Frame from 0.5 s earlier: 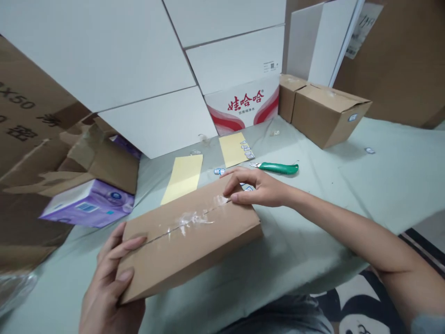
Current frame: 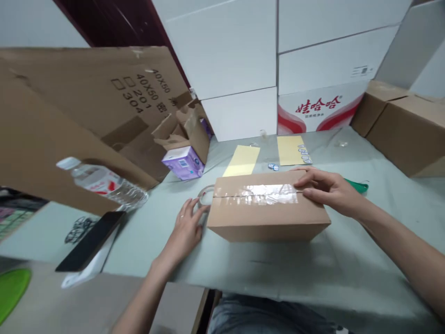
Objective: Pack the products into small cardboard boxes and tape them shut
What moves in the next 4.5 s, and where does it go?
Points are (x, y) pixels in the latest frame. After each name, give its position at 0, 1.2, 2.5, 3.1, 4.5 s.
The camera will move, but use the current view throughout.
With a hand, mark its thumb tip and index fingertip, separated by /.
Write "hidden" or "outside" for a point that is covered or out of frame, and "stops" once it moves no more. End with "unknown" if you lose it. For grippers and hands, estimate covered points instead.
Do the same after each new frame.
small cardboard box: (268, 206) (284, 209) (232, 237) (232, 237) (252, 215)
roll of clear tape: (207, 197) (195, 168) (231, 177) (217, 188) (225, 174)
left hand: (194, 226)/(206, 210) (202, 189)/(216, 149) (210, 185)/(213, 161) (211, 179)/(229, 179) (218, 159)/(231, 153)
right hand: (296, 191)/(292, 190) (302, 187)/(302, 189) (233, 211)/(239, 206) (252, 194)/(236, 196) (276, 190)/(272, 202)

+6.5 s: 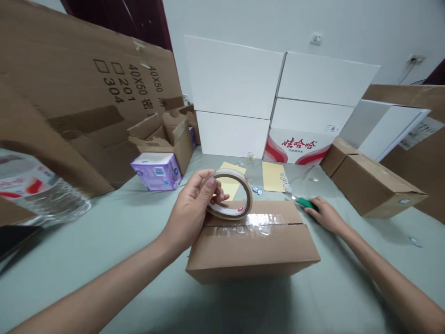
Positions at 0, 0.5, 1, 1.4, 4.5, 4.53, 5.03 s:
roll of clear tape: (229, 195) (230, 195) (177, 193) (172, 225) stops
green utility knife: (303, 202) (276, 214) (295, 193) (304, 215) stops
left hand: (218, 176)/(217, 176) (213, 177)/(217, 179) (171, 178)/(178, 188) (172, 204)/(175, 195) unknown
right hand: (305, 205)/(306, 205) (287, 216)/(270, 207) (294, 198)/(291, 191) (310, 211)/(300, 190) (393, 214)/(400, 206) (391, 213)/(398, 204) (384, 202)/(392, 192)

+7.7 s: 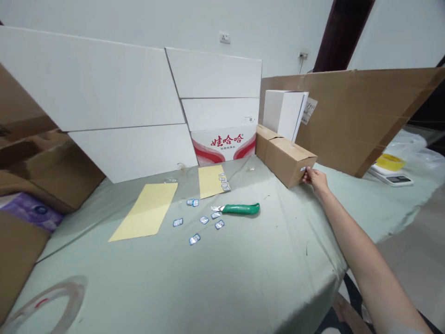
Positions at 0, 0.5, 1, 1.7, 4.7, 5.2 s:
small cardboard box: (17, 260) (17, 260) (17, 260) (17, 260) (197, 287) (192, 278)
purple tissue pack: (31, 212) outside hidden (111, 321) hidden hidden
roll of clear tape: (47, 309) (47, 309) (47, 309) (47, 309) (47, 309) (60, 270)

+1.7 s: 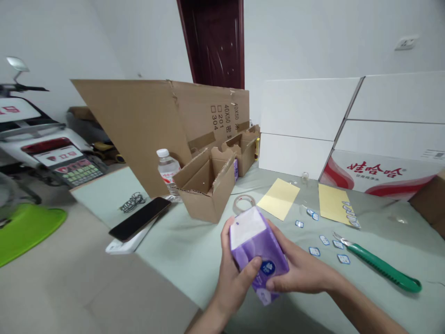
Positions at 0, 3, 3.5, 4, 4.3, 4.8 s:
small cardboard box: (207, 186) (324, 294) (326, 284) (329, 273) (336, 275) (349, 256)
roll of clear tape: (244, 204) (244, 204) (245, 203) (282, 190) (311, 200) (318, 220)
left hand: (253, 253)/(231, 218) (252, 224)/(260, 207) (237, 207)/(242, 209) (279, 197)/(284, 198) (309, 206)/(313, 206) (312, 230)/(322, 225)
right hand: (271, 291)/(263, 216) (397, 318)/(370, 272) unknown

